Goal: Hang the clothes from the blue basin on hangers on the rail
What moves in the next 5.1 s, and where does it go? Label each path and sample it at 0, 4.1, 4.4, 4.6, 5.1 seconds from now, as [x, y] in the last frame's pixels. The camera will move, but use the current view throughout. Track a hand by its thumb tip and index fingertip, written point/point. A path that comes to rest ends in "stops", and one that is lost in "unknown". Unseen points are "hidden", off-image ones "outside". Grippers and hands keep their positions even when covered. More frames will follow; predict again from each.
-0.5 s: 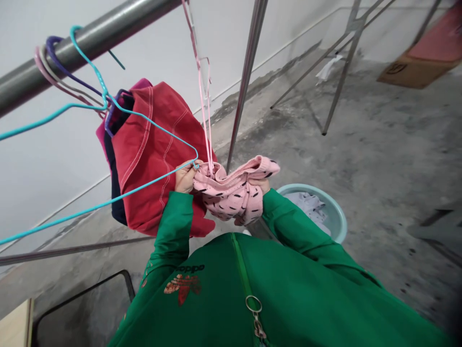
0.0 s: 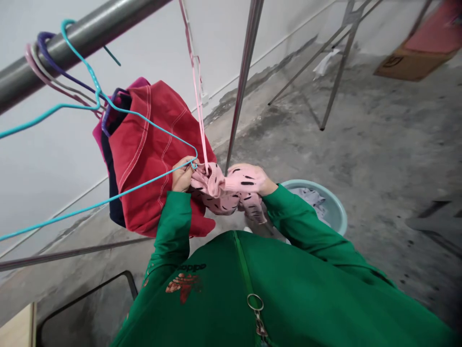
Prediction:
pink garment with black dashes: [230, 189] hidden [324, 200] stops
red garment with white stitching: [155, 154] [155, 154] [155, 154] [181, 165] [205, 165]
left hand: [199, 164]/[197, 164] [237, 236]/[237, 238] [214, 234]/[222, 227] [209, 218]/[199, 195] [186, 174]/[166, 159]

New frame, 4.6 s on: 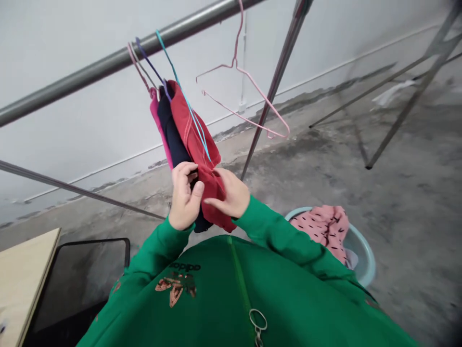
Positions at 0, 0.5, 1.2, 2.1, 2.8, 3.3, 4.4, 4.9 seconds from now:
red garment with white stitching: [199, 154] [213, 165] [206, 146] [219, 186] [270, 226] [285, 198] hidden [328, 227]
purple wire hanger: [165, 89] [165, 89] [165, 89] [148, 131] [178, 125] [179, 118] stops
left hand: [200, 184]/[198, 166] [195, 153]/[185, 140] [229, 208]/[234, 164] [113, 202]/[154, 187] [209, 201]/[193, 175] [269, 181]/[286, 184] [261, 221]/[259, 221] [147, 183]/[155, 177]
right hand: [211, 201]/[215, 175] [231, 179]/[225, 174] [215, 191]/[227, 159] [232, 205]/[219, 193] [275, 215]/[271, 207] [299, 220]/[315, 178] unknown

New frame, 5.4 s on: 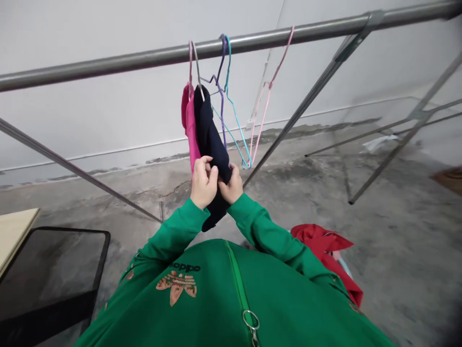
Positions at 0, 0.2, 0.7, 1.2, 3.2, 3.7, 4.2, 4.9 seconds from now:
navy garment: [213, 154] [217, 160] [226, 163] [234, 158] [332, 193] outside [336, 259] [324, 246]
right hand: [218, 177]/[224, 164] [227, 177]/[232, 163] [239, 171]/[248, 158] [222, 191]/[253, 159] [271, 234]/[277, 214] outside [312, 262]/[329, 257] [305, 238]/[303, 236]

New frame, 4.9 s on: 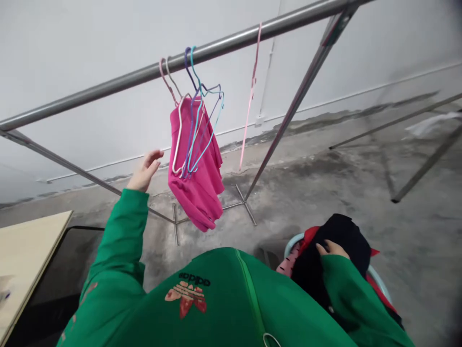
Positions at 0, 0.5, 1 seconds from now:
navy garment: [336, 253] [326, 254] [326, 254]
magenta garment: [196, 164] [183, 166] [200, 159]
left hand: [159, 162]/[162, 154] [169, 162]/[164, 147] [176, 190]/[176, 171]
right hand: [316, 243]/[315, 240] [235, 212]/[231, 206] [165, 201]/[169, 179]

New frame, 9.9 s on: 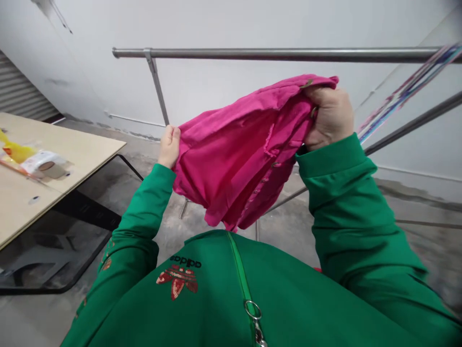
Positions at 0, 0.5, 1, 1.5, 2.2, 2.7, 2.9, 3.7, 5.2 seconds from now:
magenta garment: [242, 154] [218, 194] [209, 192] [218, 185] [222, 167] [218, 166] [223, 167] [231, 169] [209, 169]
dusty pink wire hanger: hidden hidden [370, 114] [346, 108] [287, 217] [283, 187] [244, 180] [263, 157] [271, 148]
right hand: [301, 87]/[308, 86] [286, 146]/[286, 140] [373, 117]/[374, 115] [406, 100]/[404, 102] [316, 167]/[327, 176] [300, 145]/[298, 157] [263, 143]/[260, 152] [257, 132]/[263, 143] [223, 179]/[223, 174]

